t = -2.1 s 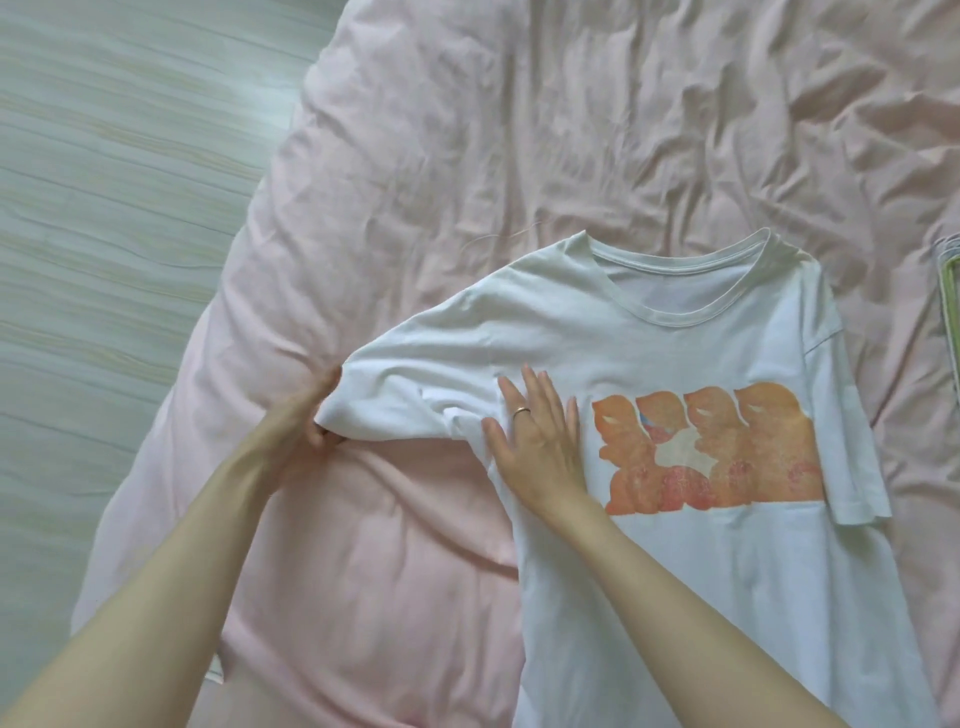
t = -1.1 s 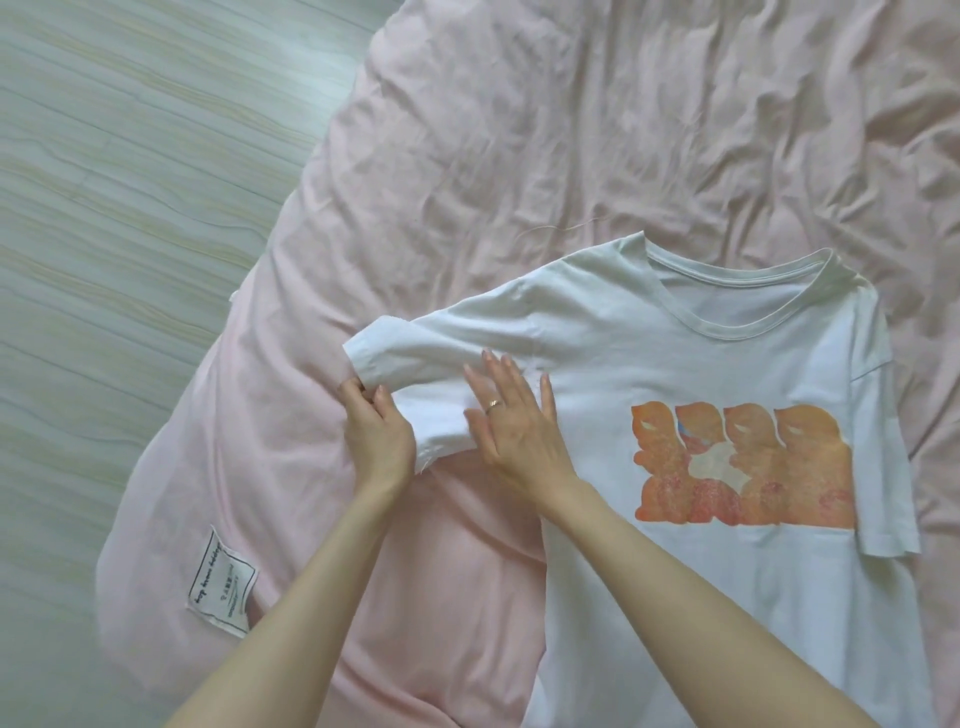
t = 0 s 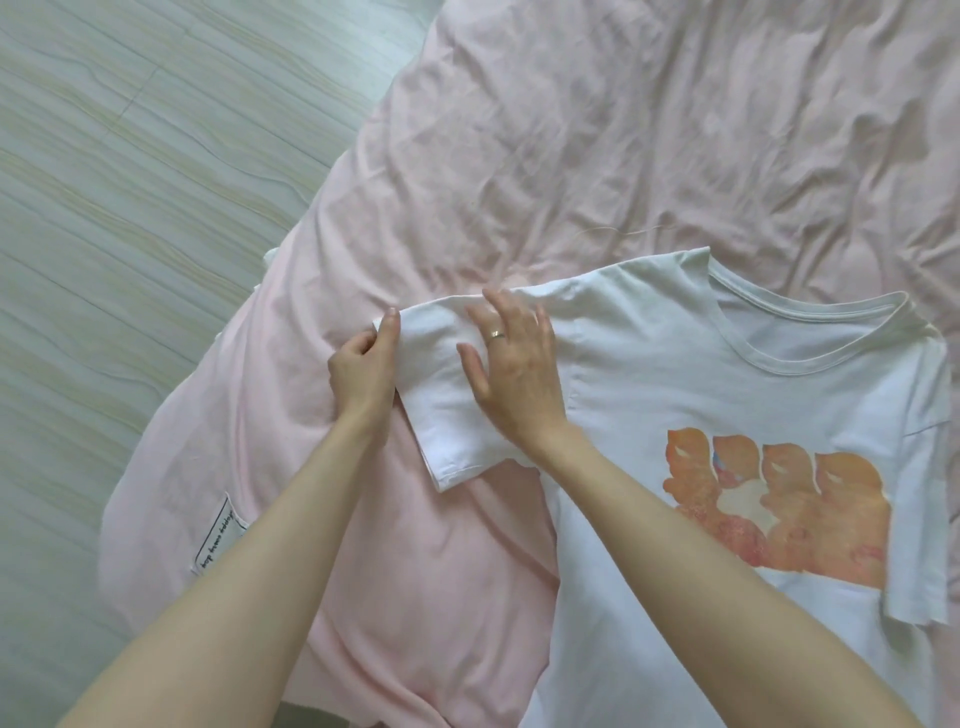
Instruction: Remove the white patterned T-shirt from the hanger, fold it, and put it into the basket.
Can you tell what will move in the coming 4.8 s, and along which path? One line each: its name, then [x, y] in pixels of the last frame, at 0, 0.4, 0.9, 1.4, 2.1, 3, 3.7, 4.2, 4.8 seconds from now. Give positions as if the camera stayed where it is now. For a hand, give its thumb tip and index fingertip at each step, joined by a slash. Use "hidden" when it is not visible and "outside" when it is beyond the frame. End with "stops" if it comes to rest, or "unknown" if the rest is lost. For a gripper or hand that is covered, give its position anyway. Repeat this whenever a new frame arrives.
white T-shirt with orange print: [750, 563] [755, 570] [687, 540] [627, 527] [623, 531] [628, 534] [641, 538] [662, 528] [709, 582]
left hand: [398, 305]/[403, 346] [367, 339]/[351, 307] [707, 521]/[715, 483] [805, 561]/[813, 512] [826, 551]/[826, 506] [810, 552]/[814, 508] [800, 622]/[806, 575] outside/[791, 724] outside
right hand: [467, 340]/[473, 304] [449, 442]/[450, 409] [898, 540]/[883, 506] [914, 550]/[913, 536] outside outside outside outside outside

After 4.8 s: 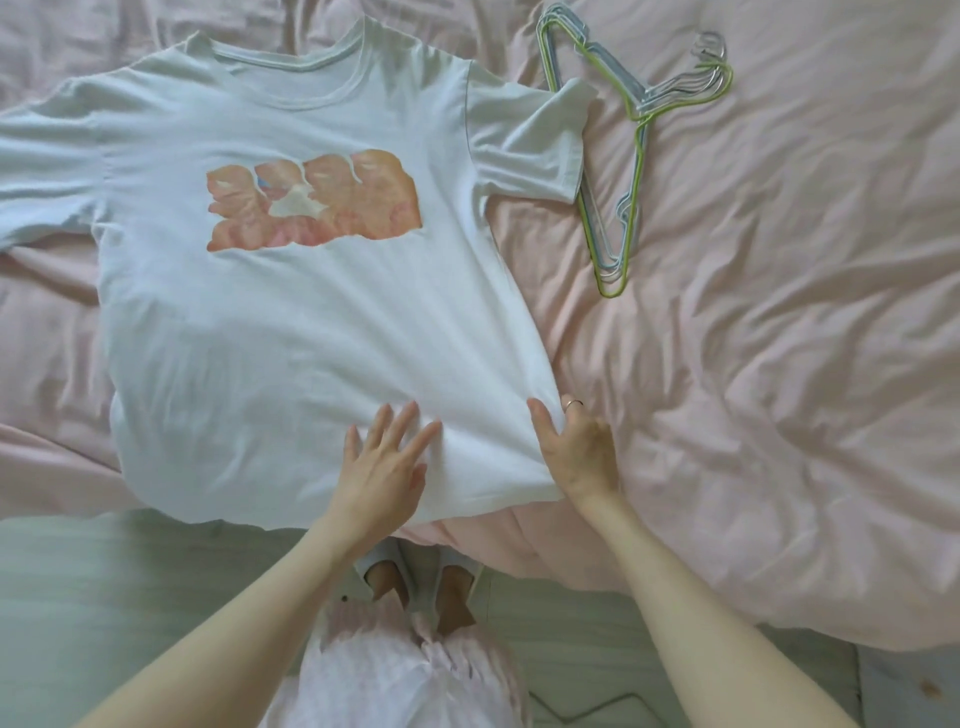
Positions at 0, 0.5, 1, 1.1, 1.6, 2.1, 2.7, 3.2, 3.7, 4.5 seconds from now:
white T-shirt with orange print: [315, 285] [319, 288] [342, 287] [344, 289] [340, 293] [336, 296] [320, 306] [320, 301] [320, 301] [322, 271]
left hand: [417, 460]/[433, 420] [413, 498]/[434, 490] [117, 420]/[88, 405] [131, 416]/[125, 403] [158, 492]/[163, 496] [128, 552]/[143, 546] [82, 610]/[77, 592] [79, 554]/[89, 537] outside outside/[5, 94]
right hand: [535, 398]/[554, 422] [530, 413]/[549, 392] [313, 459]/[322, 409] [304, 462]/[317, 411] [327, 519]/[339, 446] [504, 491]/[484, 436] [536, 529]/[508, 486] [410, 482]/[390, 435] [144, 273]/[171, 239] [181, 109]/[188, 152]

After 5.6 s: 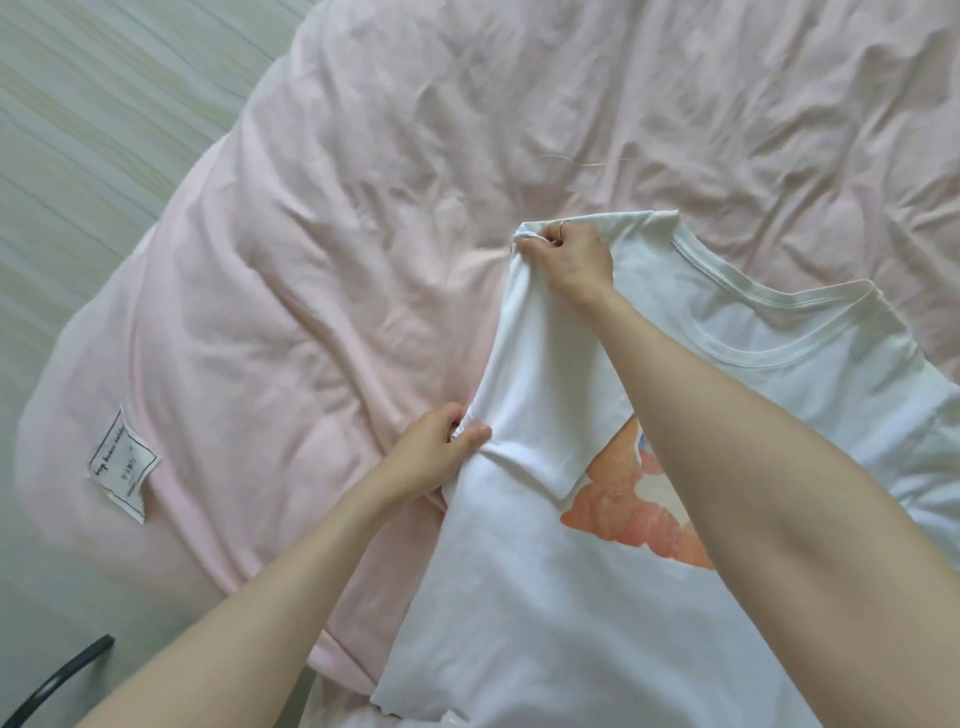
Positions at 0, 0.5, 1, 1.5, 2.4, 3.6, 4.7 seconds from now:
white T-shirt with orange print: [675, 525] [664, 531] [642, 536] [562, 498] [589, 517] [566, 499] [616, 482]
left hand: [491, 423]/[472, 437] [477, 446]/[460, 458] [529, 469]/[523, 427] [715, 525]/[726, 473] [708, 495]/[716, 467] [682, 587]/[666, 514] outside
right hand: [525, 239]/[544, 263] [519, 387]/[532, 341] [570, 439]/[586, 390] [933, 581]/[910, 570] [839, 523]/[825, 487] [721, 610]/[733, 559] outside

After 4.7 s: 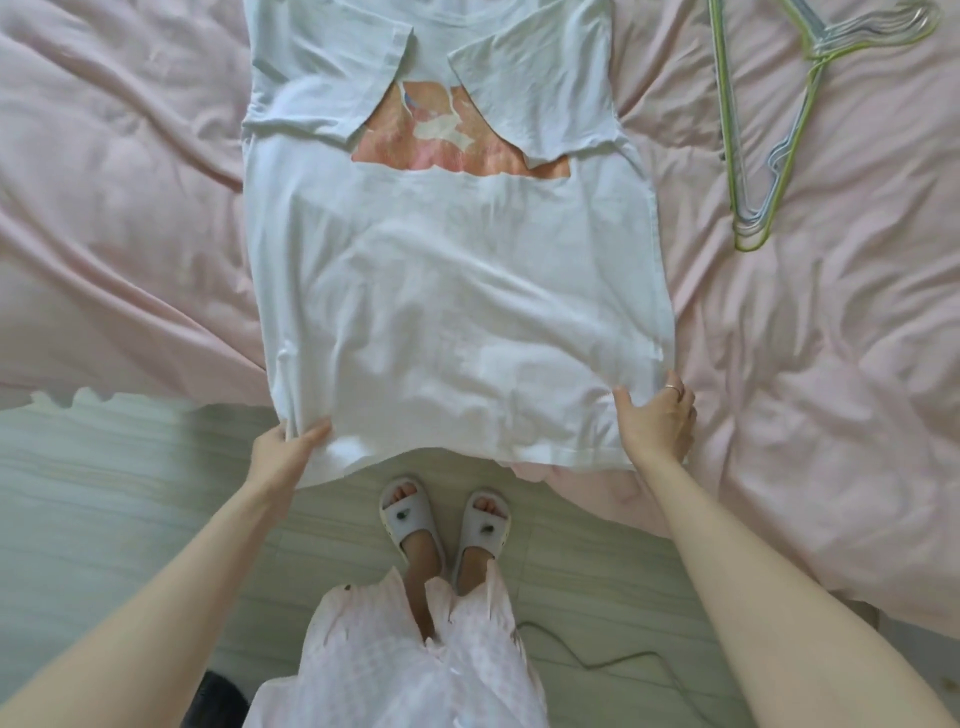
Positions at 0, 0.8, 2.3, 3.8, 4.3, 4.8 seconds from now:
white T-shirt with orange print: [458, 218] [468, 231] [437, 25] [442, 58] [451, 96] [454, 174]
left hand: [331, 425]/[323, 425] [187, 419]/[192, 419] outside [256, 159]/[264, 178] [213, 176]/[215, 189] [226, 244]/[232, 259]
right hand: [622, 388]/[673, 376] [732, 403]/[738, 402] outside [636, 145]/[627, 149] [684, 193]/[690, 191] [668, 307]/[691, 308]

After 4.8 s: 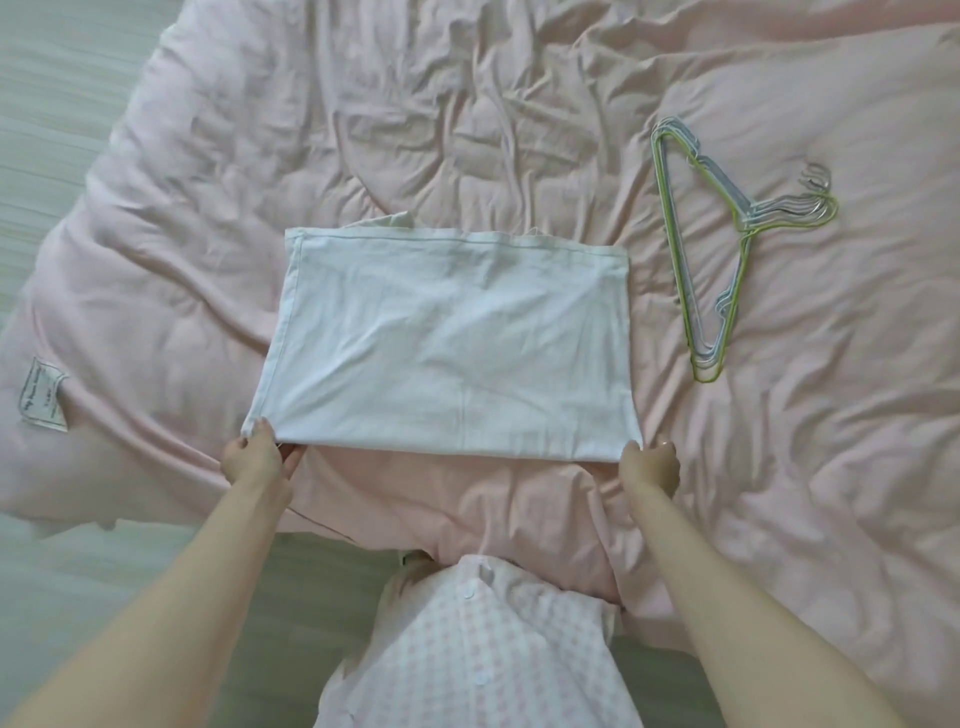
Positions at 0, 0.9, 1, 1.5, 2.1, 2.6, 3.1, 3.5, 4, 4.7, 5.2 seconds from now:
white T-shirt with orange print: [450, 345] [562, 342] [572, 350] [561, 351] [567, 368] [604, 383] [571, 349] [564, 357] [531, 479] outside outside
left hand: [266, 416]/[268, 421] [631, 390]/[620, 386] [633, 430]/[632, 420] [493, 447]/[493, 420] [494, 443]/[487, 455] [513, 423]/[515, 433] [481, 317]/[484, 328] [511, 335]/[504, 343] [452, 484]/[440, 472] outside outside
right hand: [634, 448]/[656, 443] [684, 405]/[642, 405] [680, 404]/[641, 409] [629, 441]/[644, 447] [635, 463]/[640, 455] [684, 435]/[707, 442] [655, 331]/[658, 343] [626, 350]/[626, 372] [586, 463]/[584, 462] outside outside

